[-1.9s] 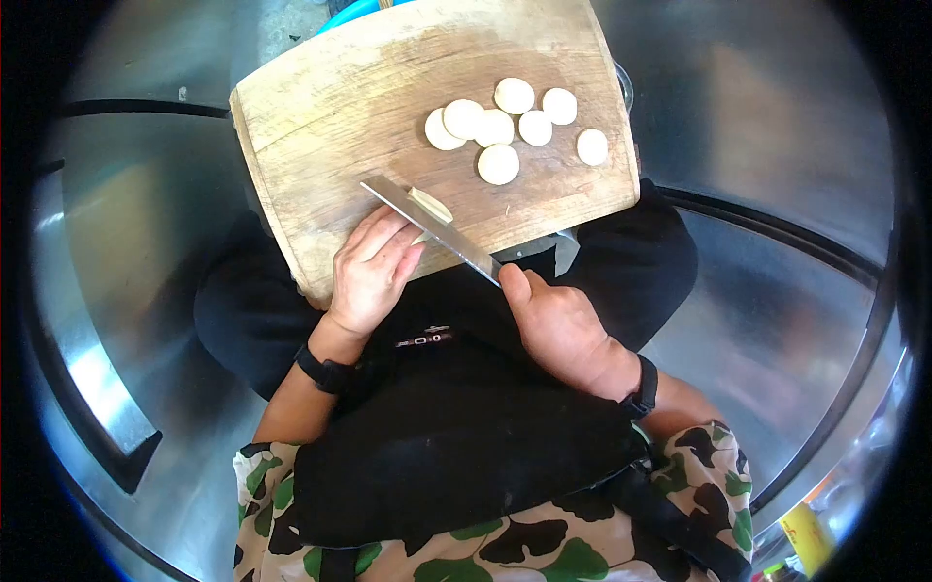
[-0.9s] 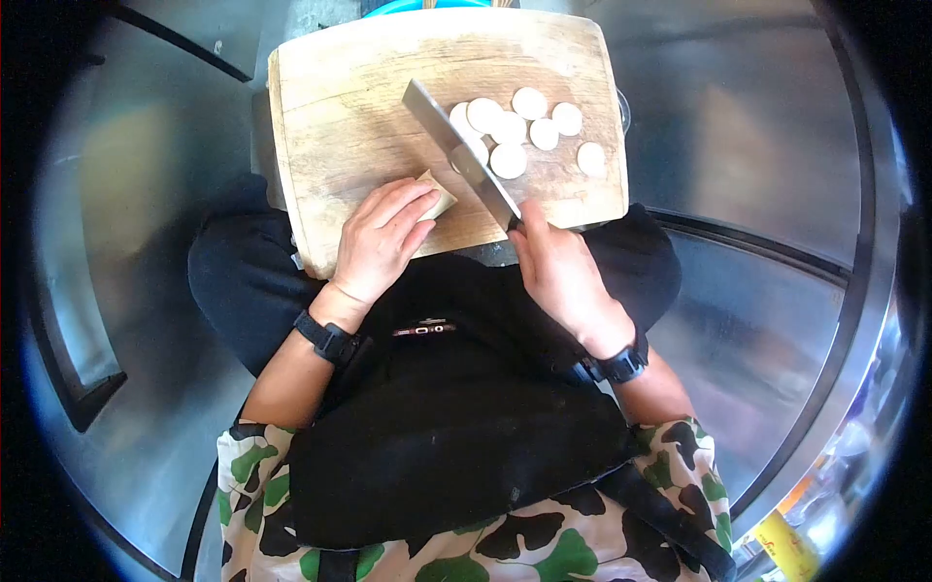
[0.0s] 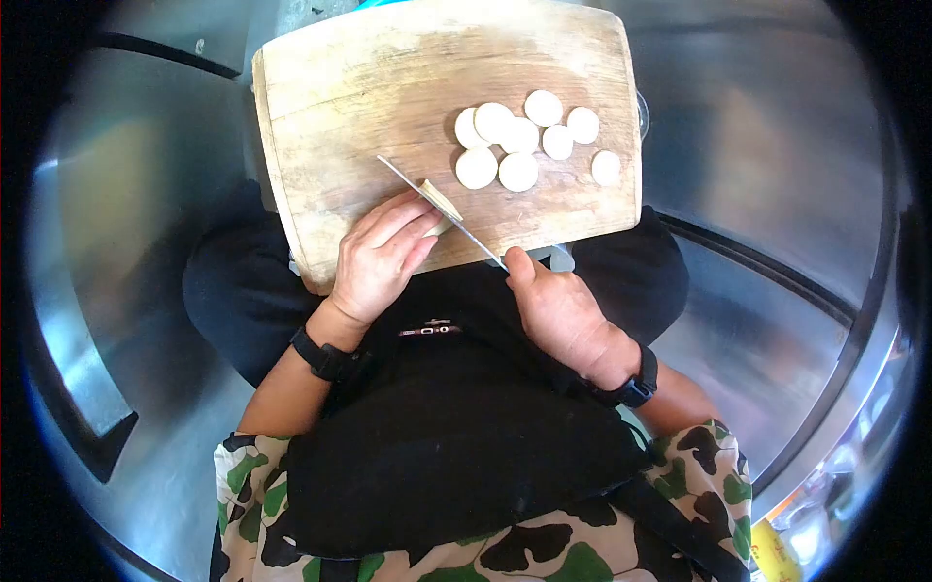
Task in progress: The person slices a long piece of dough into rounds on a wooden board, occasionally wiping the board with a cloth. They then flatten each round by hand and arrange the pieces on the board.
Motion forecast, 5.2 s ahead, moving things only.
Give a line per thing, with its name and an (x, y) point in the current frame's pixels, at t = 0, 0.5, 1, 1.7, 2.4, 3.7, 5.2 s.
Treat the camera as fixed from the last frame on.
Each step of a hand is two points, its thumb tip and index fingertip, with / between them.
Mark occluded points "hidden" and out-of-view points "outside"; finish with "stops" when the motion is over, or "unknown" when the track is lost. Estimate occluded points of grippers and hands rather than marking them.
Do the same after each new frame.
steel cleaver with wooden handle: (444, 214) (431, 174) (525, 146) (450, 231) (427, 203) (436, 209) (451, 237)
long pale dough piece: (430, 214) (426, 225) (425, 220) (421, 221) (416, 205) (415, 220) (418, 240)
left hand: (428, 238)/(436, 216) (429, 240)/(427, 209) (425, 241)/(429, 214) (424, 238)/(423, 218) (422, 223)/(420, 204) (421, 231)/(417, 211) (420, 253)/(422, 226)
right hand: (524, 289)/(520, 270) (496, 247)/(494, 220) (554, 241)/(556, 207) (530, 309)/(526, 294) (504, 268)/(499, 249) (513, 280)/(508, 265) (526, 317)/(521, 298)

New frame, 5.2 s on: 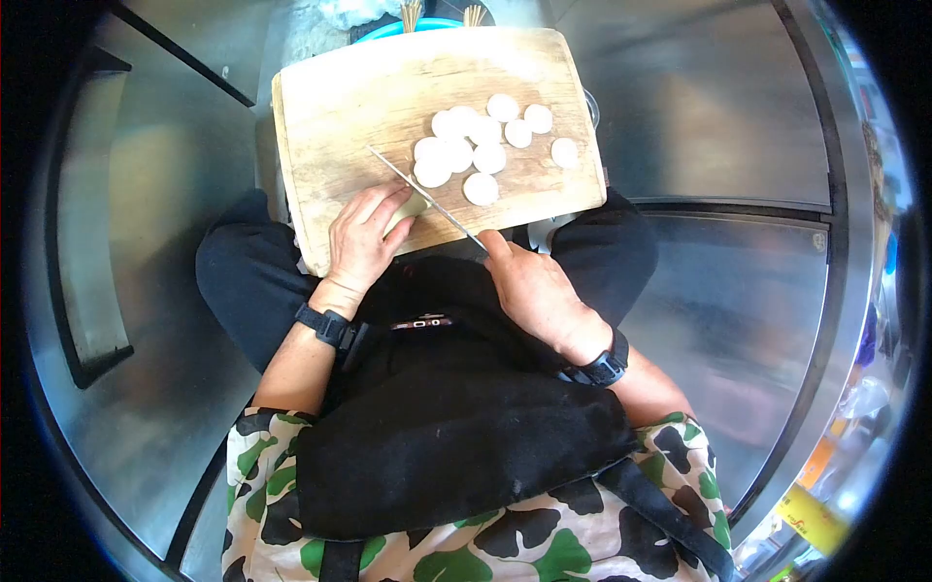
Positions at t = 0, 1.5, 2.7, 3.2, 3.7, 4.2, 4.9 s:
steel cleaver with wooden handle: (430, 199) (430, 179) (391, 174) (423, 176) (424, 207) (409, 196) (425, 162)
long pale dough piece: (403, 208) (398, 206) (384, 200) (390, 201) (389, 212) stops
left hand: (406, 221)/(406, 193) (403, 219)/(400, 195) (395, 208)/(385, 185) (398, 215)/(391, 191) (399, 218)/(397, 198) (394, 211)/(387, 195) (399, 216)/(388, 194)
right hand: (501, 267)/(494, 249) (486, 246)/(492, 230) (455, 234)/(446, 215) (476, 245)/(482, 227) (494, 274)/(486, 259) (478, 262)/(471, 246) (465, 227)/(472, 206)

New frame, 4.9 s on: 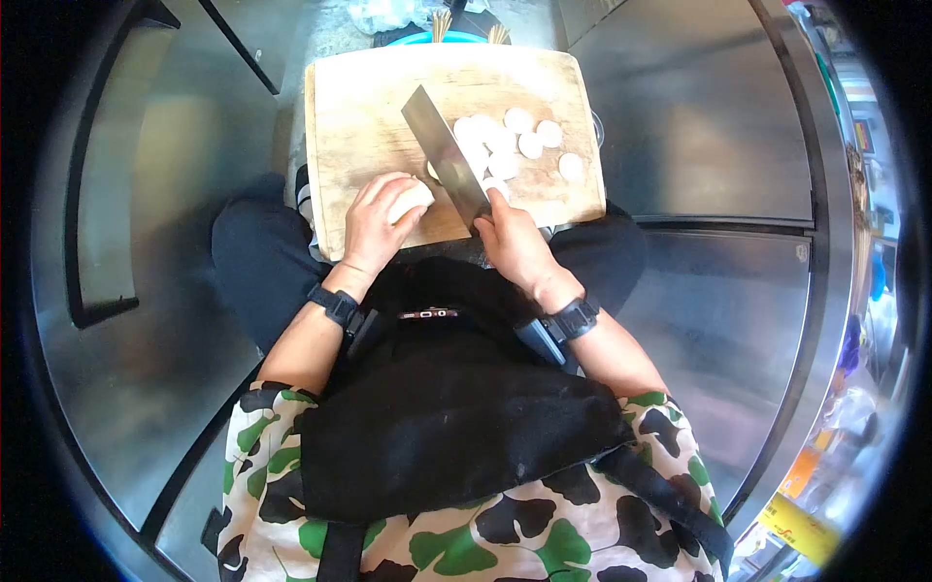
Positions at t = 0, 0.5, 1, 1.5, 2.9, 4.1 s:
steel cleaver with wooden handle: (449, 160) (444, 200) (428, 189) (411, 167) (425, 187) (437, 196)
right hand: (479, 222)/(487, 204) (496, 265)/(497, 252) (481, 254)/(479, 240) (457, 227)/(460, 209) (481, 253)/(475, 234) (485, 263)/(488, 250)

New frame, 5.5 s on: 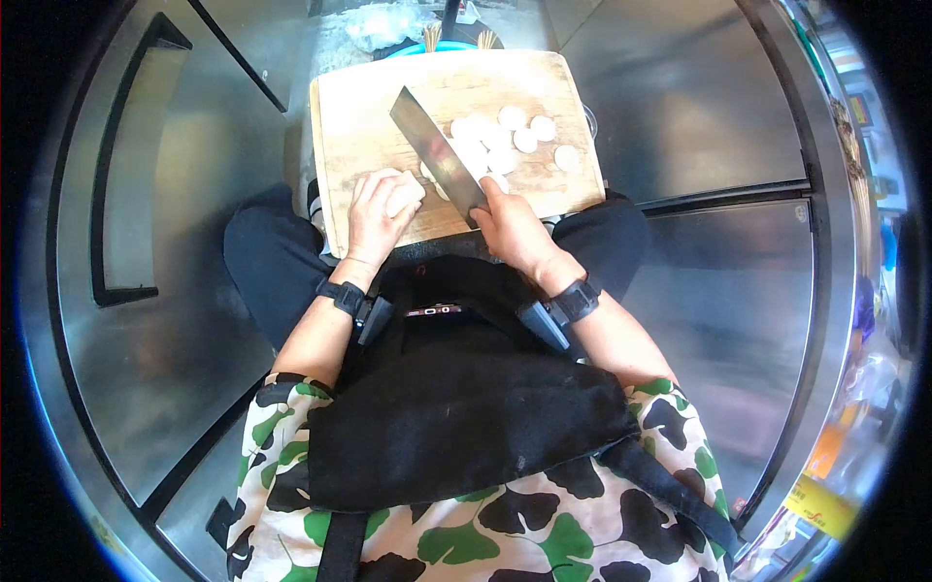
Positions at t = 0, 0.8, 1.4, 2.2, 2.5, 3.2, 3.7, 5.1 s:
steel cleaver with wooden handle: (441, 157) (422, 182) (412, 170) (441, 170) (433, 182) (407, 173) (427, 147) (455, 208)
long pale dough piece: (402, 195) (400, 197) (398, 192) (395, 185) (395, 188) (394, 191) (395, 188) (390, 210)
left hand: (412, 203)/(404, 179) (410, 201)/(403, 184) (410, 196)/(395, 172) (405, 194)/(397, 172) (405, 195)/(398, 173) (406, 195)/(396, 175) (402, 192)/(396, 173) (406, 209)/(382, 174)
right hand: (476, 212)/(480, 189) (470, 240)/(471, 224) (452, 219)/(455, 197) (489, 228)/(492, 204) (483, 235)/(486, 222) (460, 222)/(457, 205) (469, 198)/(472, 170) (504, 253)/(505, 238)

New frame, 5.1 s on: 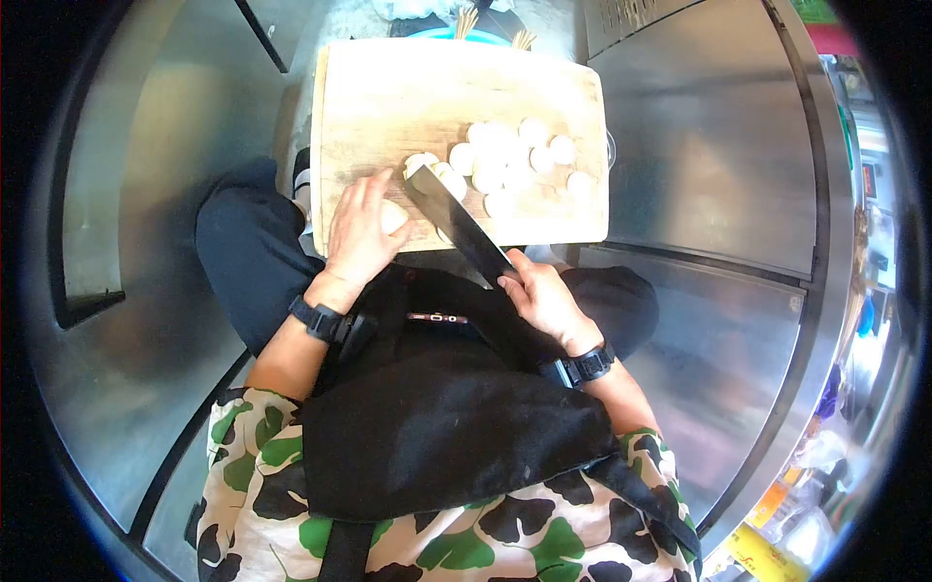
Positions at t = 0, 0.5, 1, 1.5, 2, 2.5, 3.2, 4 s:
steel cleaver with wooden handle: (459, 224) (455, 186) (471, 156) (465, 181) (459, 195) (446, 189) (451, 146) (456, 194)
long pale dough piece: (389, 217) (373, 178) (405, 177) (416, 193) (417, 194) (413, 195) (408, 178) (412, 198)
left hand: (406, 218)/(387, 175) (394, 182)/(367, 145) (420, 192)/(405, 159) (425, 204)/(421, 178) (424, 204)/(424, 182) (422, 203)/(419, 181) (419, 187)/(410, 164) (420, 208)/(422, 188)
right hand: (502, 282)/(506, 267) (509, 231)/(504, 204) (508, 214)/(511, 187) (496, 256)/(503, 235) (494, 268)/(502, 255) (481, 260)/(490, 246) (481, 208)/(489, 181) (494, 266)/(502, 239)

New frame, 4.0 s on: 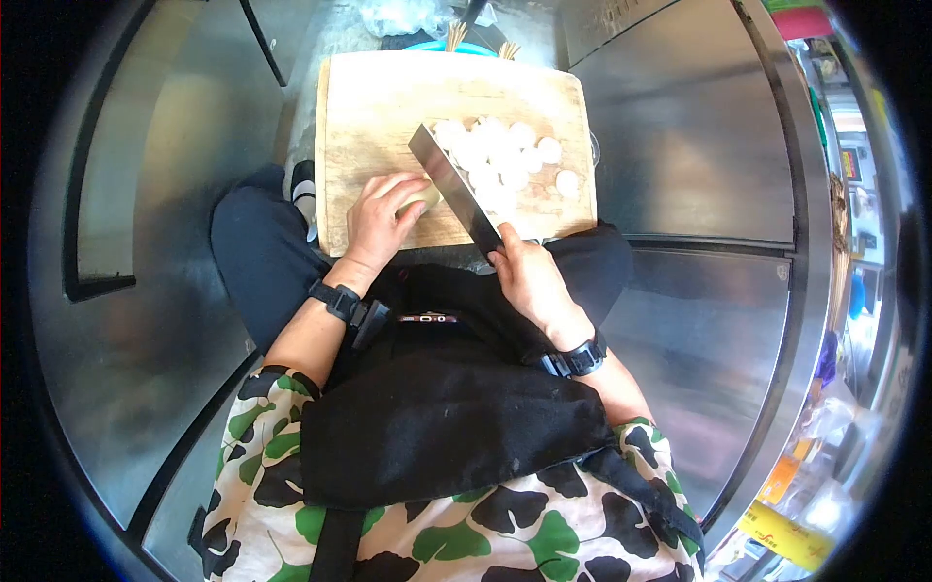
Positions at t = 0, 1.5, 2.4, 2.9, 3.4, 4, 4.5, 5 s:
steel cleaver with wooden handle: (456, 191) (455, 175) (437, 187) (443, 155) (461, 133) (514, 188) (550, 192) (563, 194)
long pale dough piece: (415, 196) (417, 193) (408, 198) (406, 182) (402, 187) (419, 195) (422, 149) (424, 159)
left hand: (423, 205)/(424, 186) (422, 206)/(422, 185) (420, 201)/(418, 186) (414, 191)/(408, 169) (406, 194)/(402, 175) (423, 210)/(424, 161) (437, 162)/(436, 117) (407, 64)/(408, 44)
right hand: (494, 256)/(501, 231) (494, 242)/(498, 214) (479, 245)/(480, 227) (471, 211)/(474, 188) (465, 174)/(471, 152) (519, 246)/(522, 223) (551, 239)/(550, 228) (562, 240)/(560, 226)

